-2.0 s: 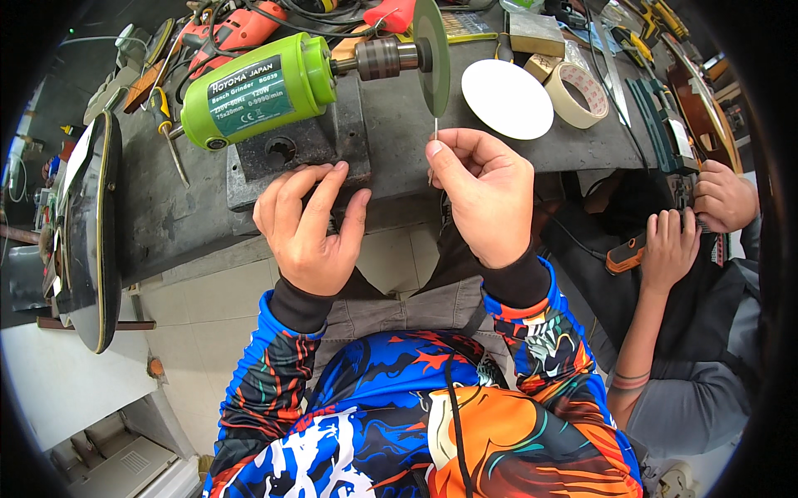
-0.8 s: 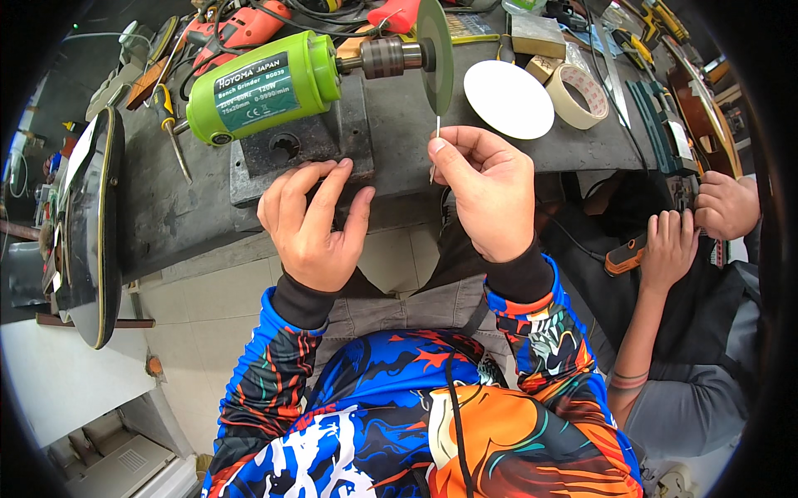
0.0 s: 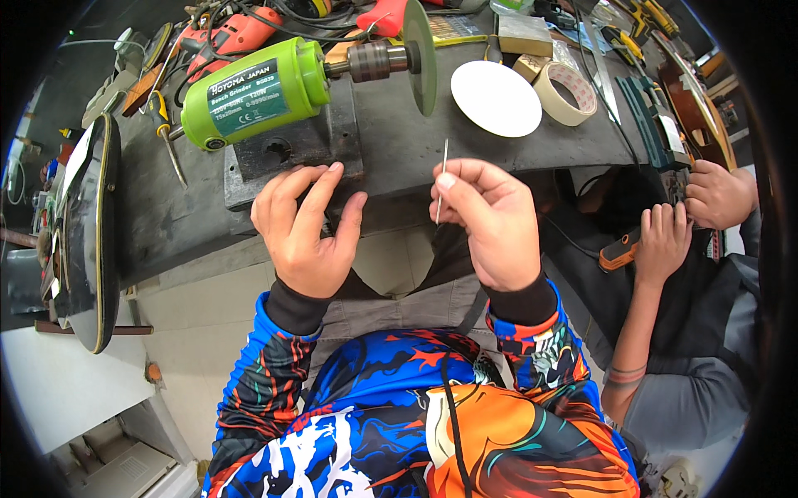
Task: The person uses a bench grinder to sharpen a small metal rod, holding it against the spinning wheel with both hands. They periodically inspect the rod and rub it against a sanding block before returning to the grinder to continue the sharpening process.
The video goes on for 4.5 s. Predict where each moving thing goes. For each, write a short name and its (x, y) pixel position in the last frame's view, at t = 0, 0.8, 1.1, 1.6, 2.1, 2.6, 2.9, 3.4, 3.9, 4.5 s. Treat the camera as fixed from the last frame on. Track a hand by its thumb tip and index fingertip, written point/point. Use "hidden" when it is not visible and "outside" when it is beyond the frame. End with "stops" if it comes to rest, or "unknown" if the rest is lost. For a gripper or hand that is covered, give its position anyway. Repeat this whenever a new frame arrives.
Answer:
thin metal rod (fret wire): (441, 182) (450, 264) (438, 285) (392, 269) (230, 273) (148, 316) (70, 357) (53, 302) (55, 292) (49, 292)
left hand: (351, 199)/(338, 168) (435, 294)/(430, 255) (425, 291)/(434, 266) (383, 273)/(392, 260) (221, 276)/(228, 266) (147, 324)/(149, 315) (67, 358)/(71, 352) (49, 300)/(55, 300) (51, 289)/(56, 290) (48, 288)/(53, 288)
right hand: (446, 176)/(435, 171) (454, 268)/(436, 257) (445, 290)/(431, 279) (447, 272)/(443, 263) (310, 206)/(333, 199) (320, 166)/(325, 157) (346, 179)/(342, 141) (97, 253)/(92, 237) (51, 305)/(48, 294) (50, 305)/(49, 302)

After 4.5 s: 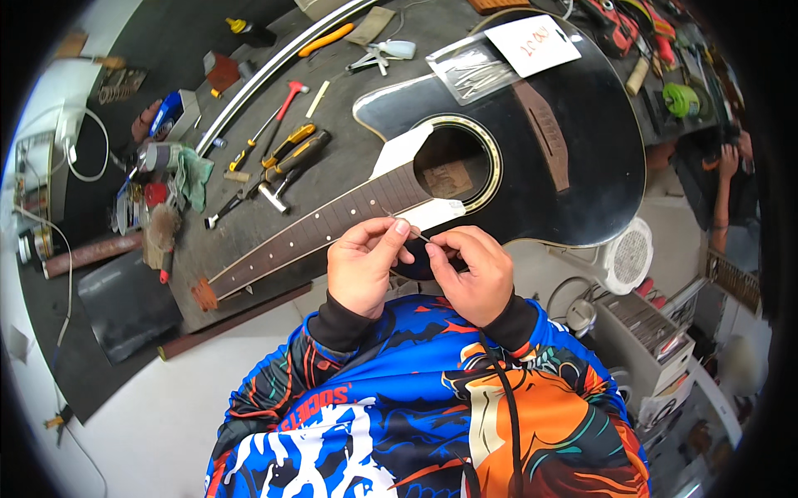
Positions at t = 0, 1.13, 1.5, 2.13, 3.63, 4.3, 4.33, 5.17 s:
thin metal rod (fret wire): (411, 232) (399, 196) stops
left hand: (401, 226)/(405, 224) (379, 194)/(379, 160) (382, 196)/(383, 166) stops
right hand: (436, 248)/(442, 242) (417, 230)/(424, 219) (417, 230)/(426, 219) (417, 231)/(427, 220) (410, 231)/(424, 221) stops

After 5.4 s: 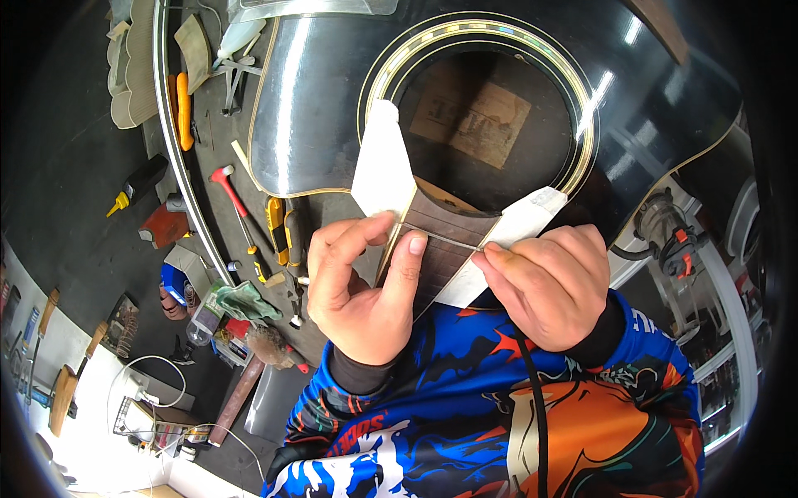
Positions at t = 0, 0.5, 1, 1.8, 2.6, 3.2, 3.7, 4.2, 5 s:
thin metal rod (fret wire): (439, 237) (438, 235) (434, 229) (471, 304) (709, 429) hidden hidden hidden hidden
left hand: (417, 238)/(384, 217) (414, 236)/(382, 214) (407, 231)/(377, 210) (450, 306)/(445, 306) (689, 429)/(704, 448) unknown
right hand: (489, 260)/(502, 250) (489, 257)/(501, 249) (493, 257)/(500, 249) (515, 306)/(526, 315) (711, 417)/(720, 434) unknown

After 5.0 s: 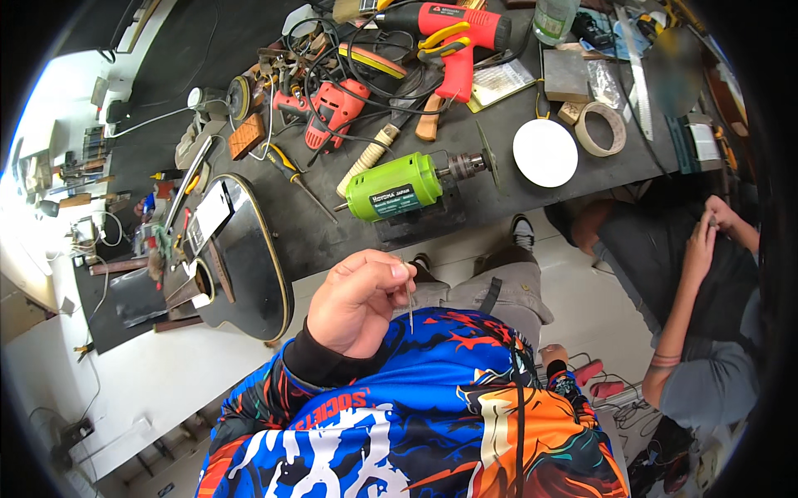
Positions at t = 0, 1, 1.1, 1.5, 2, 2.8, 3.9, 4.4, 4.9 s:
thin metal rod (fret wire): (410, 299) (435, 276) (441, 275) (470, 271) (504, 252) (510, 215) (510, 207) (503, 206) (502, 202)
left hand: (387, 271)/(398, 272) (428, 271)/(430, 269) (435, 270)/(437, 268) (464, 266)/(467, 258) (447, 242)/(430, 236) (412, 224)/(419, 205) (405, 219)/(410, 207) (489, 232)/(483, 211) (495, 223)/(492, 193)
right hand: (542, 350)/(548, 348) (552, 309)/(558, 299) (564, 298)/(569, 289) (541, 252)/(538, 240) (503, 258)/(500, 250) (509, 217)/(507, 210) (509, 207)/(505, 199) (503, 204)/(499, 198) (503, 202)/(498, 194)

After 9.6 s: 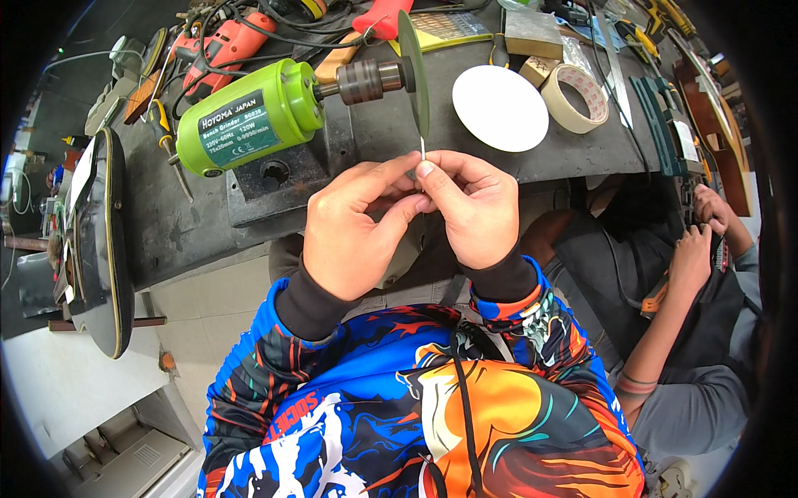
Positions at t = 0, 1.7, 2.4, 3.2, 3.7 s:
left hand: (415, 203)/(417, 159) (415, 200)/(415, 158) (419, 213)/(412, 167) (425, 211)/(425, 206) (426, 200)/(427, 196)
right hand: (425, 165)/(413, 159) (426, 161)/(413, 157) (435, 178)/(424, 168) (434, 172)/(429, 167) (428, 162)/(422, 165)

